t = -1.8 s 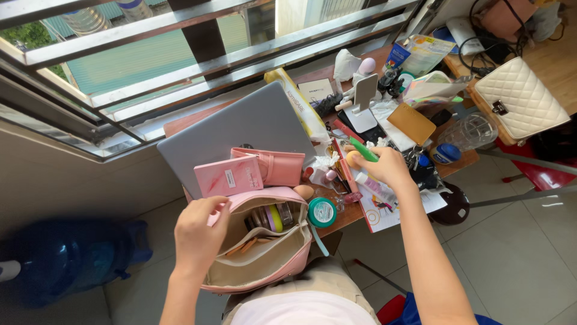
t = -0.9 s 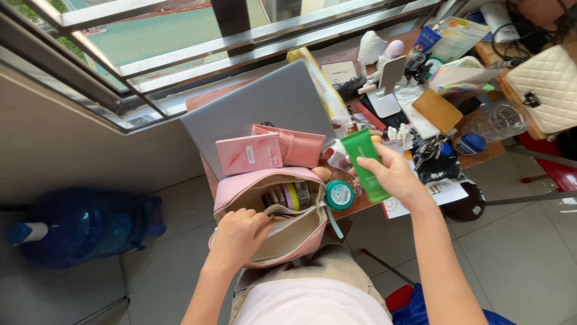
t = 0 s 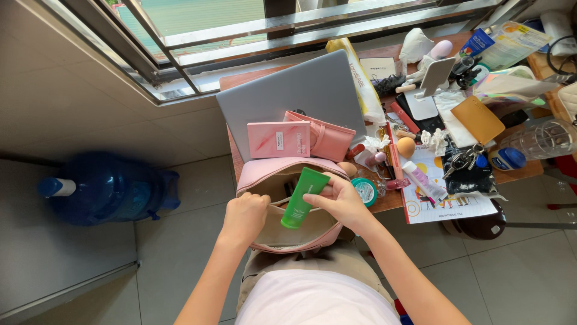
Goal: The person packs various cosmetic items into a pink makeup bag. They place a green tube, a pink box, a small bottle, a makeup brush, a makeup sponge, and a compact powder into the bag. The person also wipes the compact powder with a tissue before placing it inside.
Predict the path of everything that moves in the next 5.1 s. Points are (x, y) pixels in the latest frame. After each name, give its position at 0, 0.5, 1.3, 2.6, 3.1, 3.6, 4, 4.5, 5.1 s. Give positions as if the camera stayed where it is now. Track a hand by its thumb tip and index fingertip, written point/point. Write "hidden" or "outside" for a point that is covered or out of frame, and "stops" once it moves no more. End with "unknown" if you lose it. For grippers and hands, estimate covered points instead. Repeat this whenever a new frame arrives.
green tube: (304, 198) (306, 192) (331, 176) (308, 183) (283, 203) (281, 207) (281, 208) (277, 205) (280, 199)
left hand: (261, 206)/(262, 208) (291, 229)/(285, 207) (294, 202)/(294, 175) (259, 221)/(271, 219) (262, 220)/(269, 220) (259, 220)/(268, 220) (259, 218)/(268, 217) (258, 218)/(268, 216) (260, 213)/(267, 212)
right hand: (307, 198)/(305, 182) (315, 186)/(319, 166) (339, 175)/(354, 159) (325, 185)/(332, 182) (295, 205)/(298, 197) (304, 202)/(297, 202) (300, 203)/(302, 205) (297, 205)/(303, 204) (300, 189)/(301, 187)

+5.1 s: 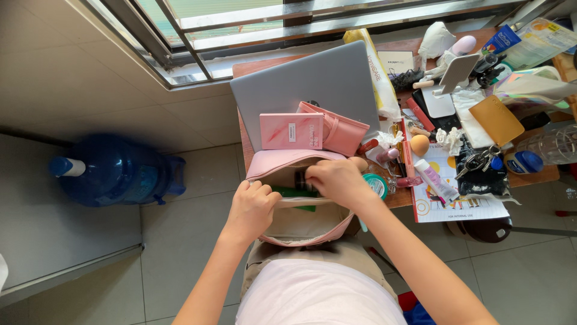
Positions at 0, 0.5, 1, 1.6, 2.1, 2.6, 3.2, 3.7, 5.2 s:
flat pink box: (291, 132) (291, 132) (291, 132) (299, 129) (341, 159) (297, 224) (295, 224) (289, 216) (296, 214)
left hand: (268, 202)/(276, 201) (271, 196)/(277, 196) (272, 195)/(276, 196) (273, 195)/(273, 194) (271, 192)/(271, 192) (271, 190)/(272, 190) (273, 187)/(274, 187) (273, 187)/(274, 188) (273, 192)/(274, 193)
right hand: (311, 180)/(311, 178) (423, 163)/(430, 162) (392, 123)/(392, 116) (327, 126)/(331, 115) (379, 145)/(374, 137) (324, 214)/(326, 217) (314, 236)/(324, 215) (306, 227)/(317, 218) (355, 182)/(363, 187)

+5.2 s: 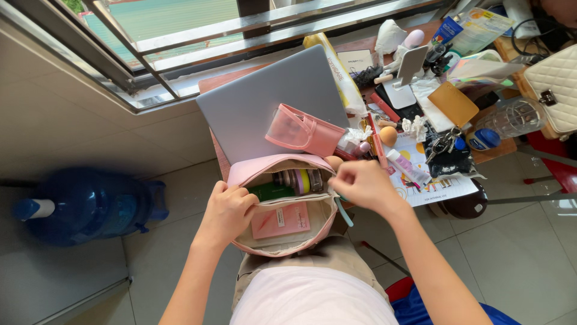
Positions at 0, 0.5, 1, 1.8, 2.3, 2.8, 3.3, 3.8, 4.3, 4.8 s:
small pink bottle with lilac cap: (367, 152) (367, 152) (368, 140) (350, 161) (331, 175) (279, 182) (267, 185) (270, 191) (285, 186) (310, 188)
left hand: (253, 204)/(254, 205) (252, 179)/(248, 177) (251, 174)/(249, 170) (252, 170)/(250, 171) (252, 171)/(250, 172) (249, 172)/(247, 171) (247, 174)/(246, 171) (248, 174)/(247, 172) (250, 175)/(247, 172) (263, 211)/(262, 214)
right hand: (331, 182)/(340, 186) (387, 159)/(395, 150) (360, 146)/(370, 138) (350, 164)/(359, 157) (330, 184)/(328, 163) (280, 190)/(280, 176) (272, 194)/(273, 181) (274, 201)/(269, 184) (284, 191)/(287, 181) (317, 187)/(317, 180)

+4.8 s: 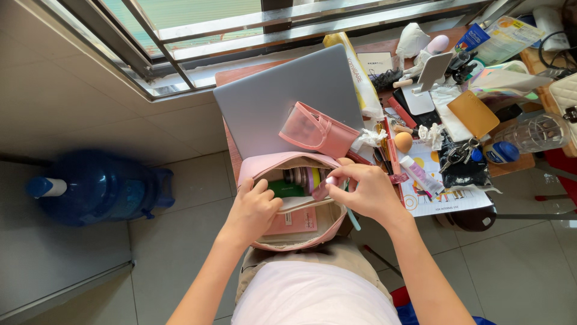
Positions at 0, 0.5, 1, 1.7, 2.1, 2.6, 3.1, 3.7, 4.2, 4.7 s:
small pink bottle with lilac cap: (325, 187) (327, 205) stops
dark red lip tint tube: (360, 158) (360, 158) (360, 158) (361, 160) (353, 157) (276, 193) (277, 198) (277, 198) hidden hidden
pink lip gloss tube: (398, 179) (398, 179) (398, 179) (398, 179) (398, 179) (398, 179) (395, 172) (391, 165) (297, 192) (291, 191)
left hand: (273, 207)/(273, 210) (268, 207)/(265, 209) (271, 204)/(265, 205) (254, 182)/(250, 173) (255, 179)/(251, 174) (255, 179)/(251, 174) (256, 178)/(252, 172) (259, 181)/(254, 165) (289, 206)/(287, 193) (256, 183)/(246, 164)
right hand: (331, 187)/(331, 180) (332, 209)/(333, 200) (326, 211)/(328, 202) (370, 173)/(373, 165) (355, 165)/(357, 154) (284, 197)/(278, 190) (368, 163)/(372, 153) (395, 167)/(397, 160) (310, 185)/(308, 179) (295, 185)/(298, 176)

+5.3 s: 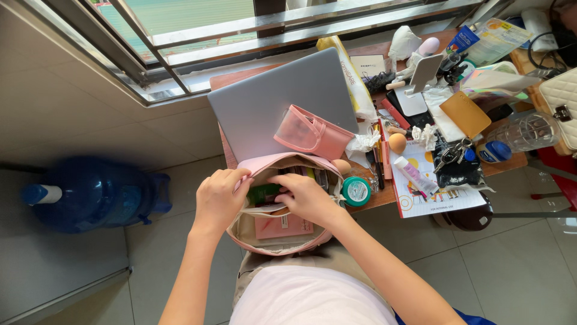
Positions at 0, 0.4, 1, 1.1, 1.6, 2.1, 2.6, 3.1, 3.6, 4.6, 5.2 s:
slim pale pink cosmetic stick: (387, 161) (386, 154) (386, 154) (385, 153) (382, 147) (273, 191) (284, 200) (284, 200) (284, 200) hidden hidden
red rectangular lipstick: (395, 114) (395, 114) (395, 114) (395, 114) (395, 114) (395, 114) (395, 114) (397, 112) (390, 110) (279, 198) (286, 195)
right hand: (277, 196)/(269, 178) (379, 163)/(387, 158) (383, 168)/(398, 164) (382, 168)/(395, 165) (377, 153)/(387, 147) (284, 196)/(279, 191) (355, 158)/(351, 152) (405, 131)/(407, 123) (394, 119)/(404, 112) (291, 198)/(288, 191) (381, 163)/(384, 159)

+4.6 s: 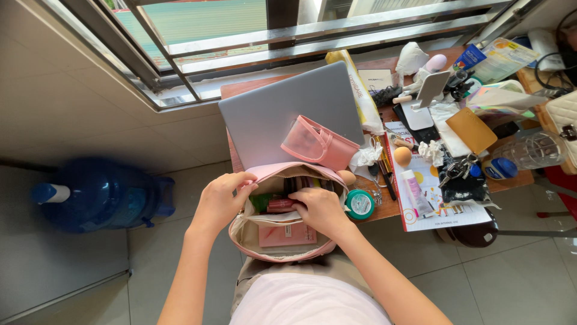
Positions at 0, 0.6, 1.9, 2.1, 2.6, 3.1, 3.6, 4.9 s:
small makeup brush: (374, 172) (374, 172) (371, 168) (361, 169) (315, 206) (308, 212) stops
left hand: (254, 186)/(253, 179) (253, 183)/(253, 178) (257, 183)/(258, 178) (256, 182)/(257, 177) (257, 184)/(257, 178) (256, 183)/(264, 173) stops
right hand: (294, 205)/(292, 198) (384, 174)/(387, 170) (369, 170)/(372, 167) (365, 171)/(367, 168) (318, 209)/(320, 205) (396, 157)/(409, 157) (400, 152)/(403, 153) (389, 184)/(408, 187)

